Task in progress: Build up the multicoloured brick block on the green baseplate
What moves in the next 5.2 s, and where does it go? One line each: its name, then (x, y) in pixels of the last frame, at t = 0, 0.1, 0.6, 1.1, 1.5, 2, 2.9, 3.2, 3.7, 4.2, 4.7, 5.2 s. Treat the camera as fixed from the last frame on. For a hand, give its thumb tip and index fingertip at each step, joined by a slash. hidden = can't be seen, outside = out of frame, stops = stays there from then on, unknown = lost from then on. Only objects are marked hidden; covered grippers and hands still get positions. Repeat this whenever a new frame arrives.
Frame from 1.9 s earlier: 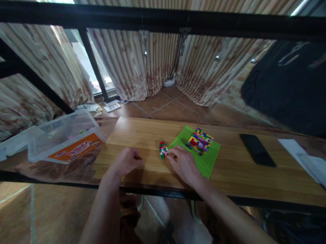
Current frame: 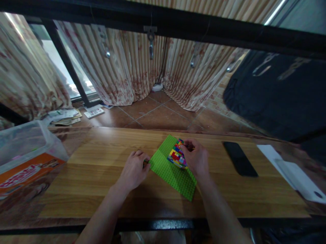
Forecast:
small yellow brick: hidden hidden (145, 164) (145, 164) (151, 158) (157, 158) (192, 141) (189, 142) hidden hidden hidden hidden
left hand: (147, 164)/(151, 164) (147, 164)/(150, 164) (144, 166)/(148, 167) (143, 168)/(146, 169) (152, 159)/(153, 161) (157, 159)/(157, 150) (155, 159)/(154, 152) (155, 158)/(154, 153) (154, 157)/(153, 152) (155, 158)/(152, 153) (155, 158)/(155, 154) (156, 159)/(156, 154)
right hand: (182, 146)/(182, 143) (183, 145)/(183, 144) (184, 142)/(183, 143) (184, 143)/(183, 145) (177, 146)/(174, 147) (158, 161)/(153, 159) (193, 142)/(190, 140) (189, 141)/(187, 142) (184, 144)/(185, 142) stops

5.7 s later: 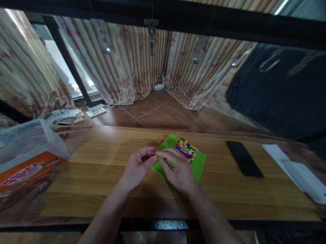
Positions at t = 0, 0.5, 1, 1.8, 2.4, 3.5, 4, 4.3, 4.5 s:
small orange brick: (156, 155) (169, 148) (186, 143) hidden hidden hidden hidden hidden hidden
small pink brick: hidden hidden hidden hidden (145, 172) (164, 152) (192, 142) (189, 142) hidden
left hand: (159, 158)/(158, 151) (157, 158)/(158, 152) (160, 173)/(162, 158) (160, 171)/(161, 160) (132, 157)/(140, 150) (143, 161)/(146, 165) stops
right hand: (161, 159)/(154, 156) (171, 150)/(167, 150) (188, 144)/(186, 143) (185, 143)/(188, 141) (183, 148)/(180, 147) (168, 155)/(161, 151) (193, 143)/(191, 142) (191, 142)/(187, 142) (190, 142)/(186, 142)

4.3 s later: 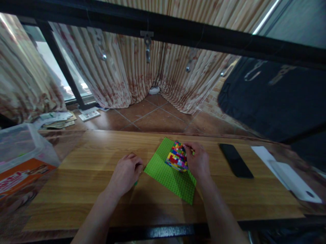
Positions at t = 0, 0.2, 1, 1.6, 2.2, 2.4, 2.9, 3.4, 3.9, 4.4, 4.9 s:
small green brick: hidden hidden hidden hidden (151, 160) (154, 164) (171, 151) (185, 149) hidden hidden hidden
left hand: (141, 165)/(142, 170) (140, 165)/(142, 169) (141, 165)/(142, 170) (143, 163)/(144, 168) (152, 161)/(151, 156) (155, 165)/(155, 156) (154, 163)/(154, 158) (147, 160)/(149, 157) (147, 160)/(149, 158) (147, 160)/(149, 158) (134, 157)/(137, 156)
right hand: (186, 146)/(183, 146) (185, 146)/(181, 145) (184, 144)/(183, 142) (184, 145)/(185, 140) (164, 160)/(158, 157) (158, 164)/(151, 161) (174, 153)/(170, 153) (187, 148)/(184, 148) (184, 146)/(184, 145) (182, 148)/(182, 145) (186, 149)/(186, 146)

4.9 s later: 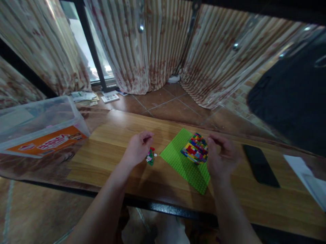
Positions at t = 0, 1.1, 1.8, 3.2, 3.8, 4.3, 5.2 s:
small white brick: (155, 155) (172, 146) (201, 139) hidden hidden hidden hidden
left hand: (152, 140)/(155, 139) (152, 150)/(154, 153) stops
right hand: (209, 140)/(208, 138) (174, 148)/(169, 146) (203, 141)/(200, 140) (205, 140)/(203, 141) (201, 140)/(199, 140) (203, 140)/(202, 139) (202, 141)/(200, 141)

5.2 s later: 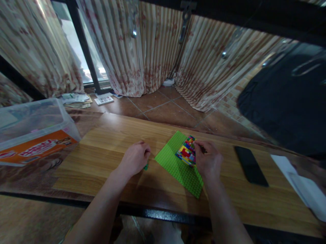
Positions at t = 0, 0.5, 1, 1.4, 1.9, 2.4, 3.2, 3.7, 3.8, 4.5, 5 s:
small red brick: hidden hidden (162, 153) (166, 156) (198, 143) (197, 144) (196, 144) hidden hidden hidden hidden
small red brick: hidden hidden hidden hidden hidden hidden hidden hidden hidden (168, 155) (208, 142)
left hand: (147, 152)/(150, 156) (146, 151)/(150, 155) (162, 153)/(163, 147) (167, 156)/(168, 147) (147, 151)/(149, 154) (144, 153)/(147, 157) (145, 153)/(147, 157) (157, 150)/(159, 153) (160, 151)/(161, 153) (168, 154)/(167, 150) (159, 149)/(159, 148)
right hand: (196, 143)/(193, 144) (197, 144)/(194, 144) (169, 159)/(164, 152) (167, 158)/(162, 155) (201, 145)/(199, 143) (199, 145)/(197, 144) (196, 143)/(196, 145) (196, 145)/(194, 145) (181, 152)/(178, 150) (170, 157)/(166, 156) (209, 144)/(205, 141)

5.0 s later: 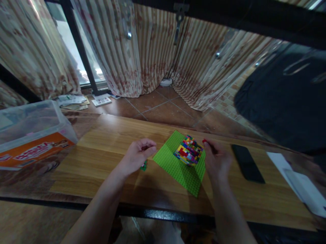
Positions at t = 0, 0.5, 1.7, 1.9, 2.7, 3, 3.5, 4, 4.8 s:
small red brick: (205, 141) (197, 142) hidden hidden hidden hidden hidden hidden hidden
left hand: (157, 149)/(156, 148) (157, 149)/(156, 149) (150, 147)/(150, 147) (144, 145)/(146, 146) (141, 165)/(143, 164) (140, 164)/(144, 163) (142, 164)/(145, 162) (144, 163)/(147, 162) (152, 163)/(157, 158)
right hand: (206, 143)/(202, 140) (197, 142)/(195, 141) (200, 142)/(199, 139) (157, 165)/(153, 163) (145, 167)/(144, 159) (149, 166)/(144, 159) (146, 166)/(144, 159) (147, 163)/(144, 159) (148, 163)/(145, 153)

